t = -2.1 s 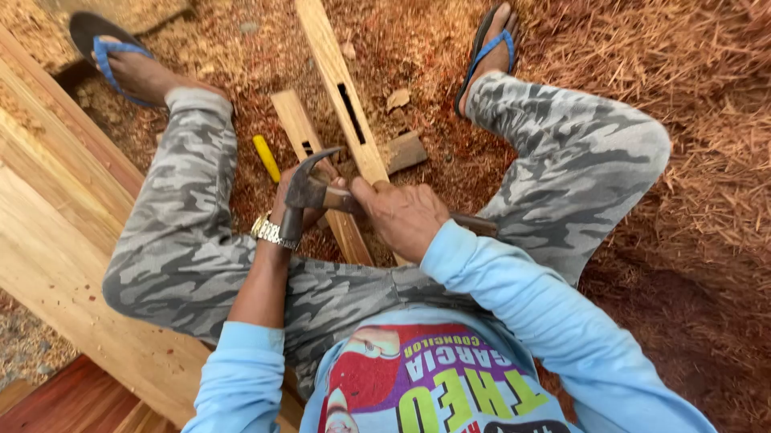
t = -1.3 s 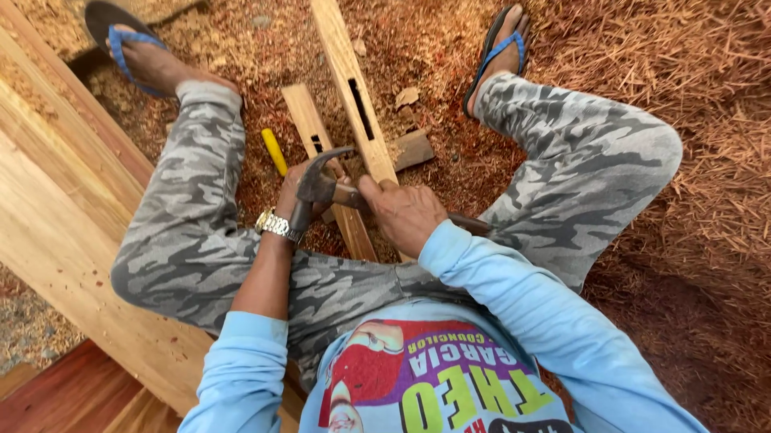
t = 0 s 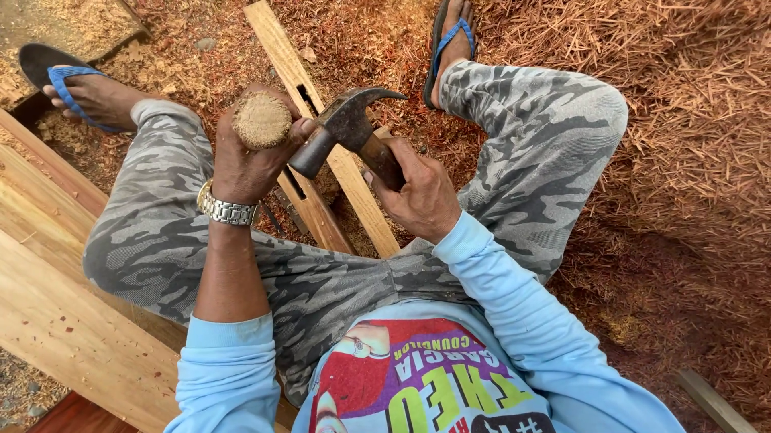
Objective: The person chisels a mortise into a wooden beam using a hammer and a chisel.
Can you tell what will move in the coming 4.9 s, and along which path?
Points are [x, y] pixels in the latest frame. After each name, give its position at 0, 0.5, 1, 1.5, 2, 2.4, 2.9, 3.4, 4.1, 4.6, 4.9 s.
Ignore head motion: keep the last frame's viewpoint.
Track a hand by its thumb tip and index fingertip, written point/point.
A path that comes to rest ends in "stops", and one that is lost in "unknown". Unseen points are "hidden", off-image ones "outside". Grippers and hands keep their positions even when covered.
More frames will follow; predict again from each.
claw hammer with wooden handle: [370, 147] [364, 164] [362, 166] [364, 162] [359, 157] [322, 157] [309, 166] [349, 152] [358, 156] [346, 164] [326, 175]
chisel with round wooden handle: [263, 121] [275, 132] [277, 134] [277, 134] [278, 133] [258, 130] [263, 137] [268, 144] [273, 146] [271, 149] [255, 152]
left hand: [313, 127]/[296, 115] [305, 141]/[295, 122] [302, 142]/[296, 126] [308, 144]/[297, 126] [311, 145]/[292, 107] [304, 143]/[298, 125] [300, 144]/[291, 143] [317, 161]/[302, 138] [321, 164]/[305, 135] [317, 166]/[307, 134] [305, 160]/[299, 145]
right hand: [367, 174]/[375, 146] [364, 186]/[368, 149] [365, 190]/[370, 158] [363, 184]/[366, 152] [357, 180]/[365, 153] [351, 186]/[349, 150] [330, 186]/[339, 161] [366, 179]/[365, 143] [374, 177]/[374, 147] [364, 182]/[365, 159] [352, 197]/[353, 165]

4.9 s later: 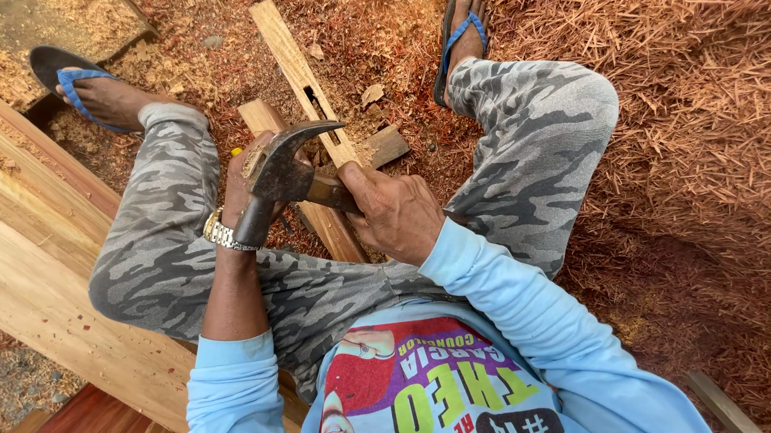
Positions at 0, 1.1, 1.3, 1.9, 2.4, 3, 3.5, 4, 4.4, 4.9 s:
claw hammer with wooden handle: [325, 190] [355, 181] [351, 185] [328, 190] [326, 193] [334, 190] [311, 189] [316, 197] [323, 172] [319, 180]
chisel with round wooden handle: [257, 165] [277, 169] [280, 168] [268, 170] [278, 172] hidden hidden hidden [261, 152] [279, 154]
left hand: [307, 172]/[300, 157] [318, 179]/[308, 161] [318, 180]/[307, 154] [312, 176]/[307, 163] [278, 164]/[305, 167] [319, 181]/[313, 167] [302, 172]/[303, 163] [319, 190]/[312, 187] [306, 165]/[300, 141] [312, 162]/[301, 147]
right hand: [352, 211]/[352, 180] [373, 205]/[372, 171] [371, 210]/[368, 176] [351, 210]/[355, 184] [360, 217]/[352, 186] [357, 207]/[356, 185] [352, 199]/[342, 183] [350, 201]/[346, 192] [350, 192]/[346, 163] [343, 201]/[342, 174]

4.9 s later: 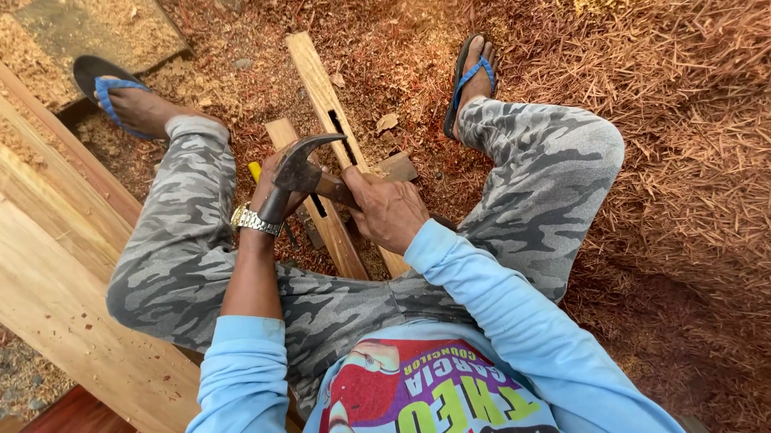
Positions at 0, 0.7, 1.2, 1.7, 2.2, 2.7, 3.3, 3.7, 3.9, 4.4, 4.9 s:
claw hammer with wooden handle: [330, 186] [344, 180] [340, 183] [355, 170] [363, 171] [333, 197] [308, 203] [312, 196] [313, 192] [313, 197] [331, 196]
chisel with round wooden handle: [291, 161] [310, 165] [298, 162] [258, 150] [243, 161] [273, 165] [307, 179] [320, 171] [316, 173] [317, 170] hidden
left hand: [321, 171]/[312, 156] [340, 182]/[323, 148] [328, 176]/[315, 142] [302, 163]/[270, 138] [282, 155]/[247, 139] [310, 166]/[297, 151] [330, 175]/[314, 156] [343, 169]/[329, 158] [333, 162]/[322, 151] [340, 171]/[326, 159] [340, 174]/[329, 168]
right hand: [351, 208]/[353, 182] [361, 200]/[361, 180] [356, 205]/[357, 183] [357, 195]/[366, 180] [353, 201]/[369, 183] [342, 228]/[343, 192] [325, 229]/[303, 187] [334, 217]/[312, 176] [343, 216]/[318, 173] [334, 215]/[312, 176] [356, 221]/[340, 182]

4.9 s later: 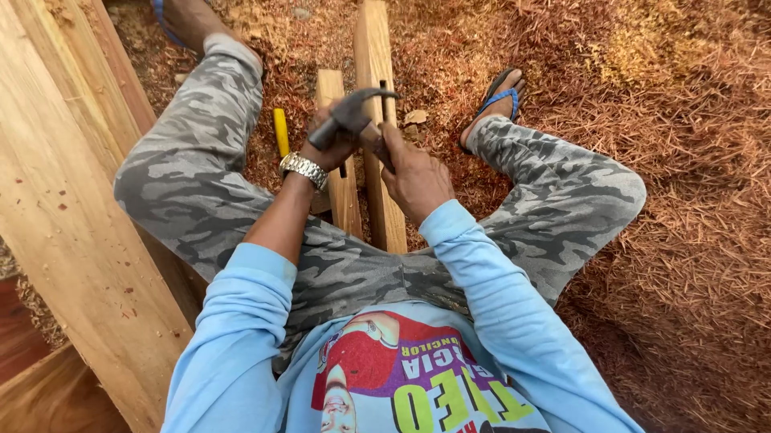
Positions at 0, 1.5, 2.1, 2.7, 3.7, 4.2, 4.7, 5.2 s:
claw hammer with wooden handle: [371, 136] [394, 123] [374, 126] [384, 141] [398, 132] [370, 135] stops
chisel with round wooden handle: hidden [325, 112] [348, 130] [341, 106] [331, 115] [340, 130] [346, 142] [354, 141]
left hand: [367, 126]/[359, 117] [357, 122]/[349, 113] [370, 131]/[358, 98] [360, 118]/[355, 97] [360, 125]/[350, 106] [373, 141]/[362, 105] [363, 145]/[346, 106] [376, 142]/[367, 111]
right hand: [385, 169]/[386, 125] [400, 150]/[402, 99] [383, 154]/[383, 106] [397, 170]/[396, 131] [399, 157]/[409, 123] [388, 164]/[398, 144] [384, 162]/[391, 136] [389, 165]/[399, 139]

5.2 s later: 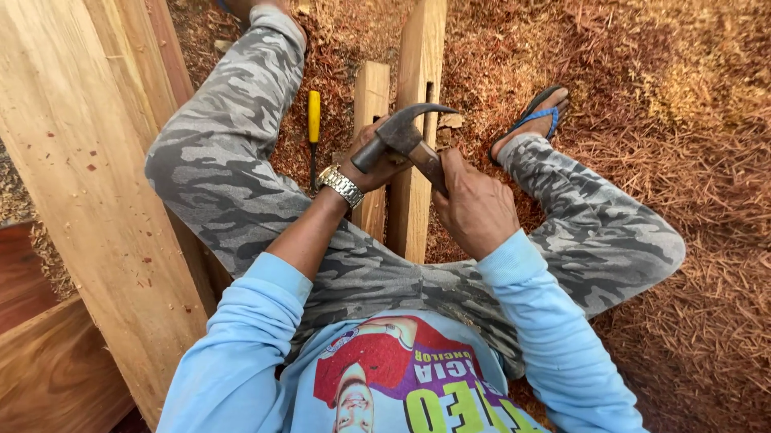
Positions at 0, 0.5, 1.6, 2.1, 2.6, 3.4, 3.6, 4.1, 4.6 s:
claw hammer with wooden handle: [422, 155] [443, 169] [415, 186] [443, 185] [456, 195] [457, 196] [449, 201] [427, 192] [445, 195]
chisel with round wooden handle: [396, 156] [378, 126] hidden [371, 152] [376, 165] [365, 160] [374, 166] [370, 155] [326, 157]
left hand: [419, 161]/[414, 127] [403, 143]/[397, 116] [407, 183]/[404, 153] [402, 175]/[392, 155] [406, 180]/[395, 160] [395, 176]/[381, 144] [400, 183]/[392, 159] [401, 178]/[393, 159] [370, 165]/[359, 158]
right hand: [435, 192]/[451, 168] [449, 199]/[463, 179] [431, 217]/[445, 197] [454, 213]/[467, 195] [453, 221]/[472, 194] [456, 225]/[475, 197] [452, 222]/[464, 194] [438, 221]/[454, 198] [452, 220]/[466, 194]

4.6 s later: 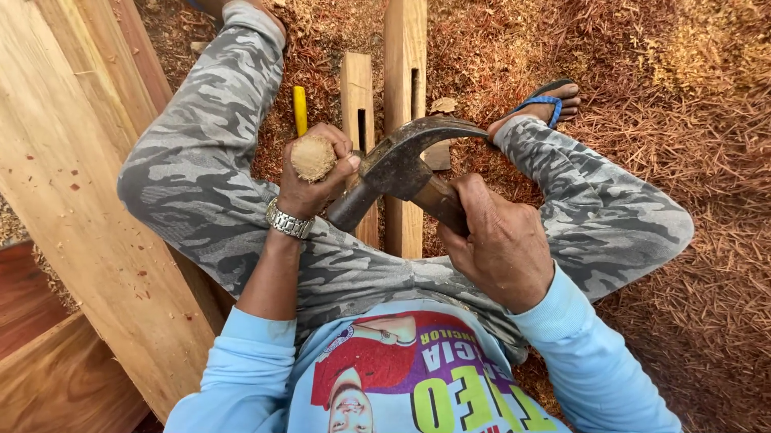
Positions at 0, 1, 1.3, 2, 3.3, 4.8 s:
claw hammer with wooden handle: [435, 196] [406, 188] [414, 193] [482, 185] [405, 139] [411, 161]
chisel with round wooden handle: [312, 158] [364, 154] [356, 150] [331, 137] hidden [363, 123]
left hand: [359, 163]/[346, 156] [396, 171]/[391, 151] [403, 180]/[398, 165] [377, 143]/[364, 130] [395, 133]/[393, 95] [392, 143]/[386, 126]
right hand: [444, 222]/[458, 196] [424, 218]/[436, 196] [429, 217]/[440, 203] [458, 199]/[478, 185] [423, 173]/[433, 140] [426, 193]/[438, 169]

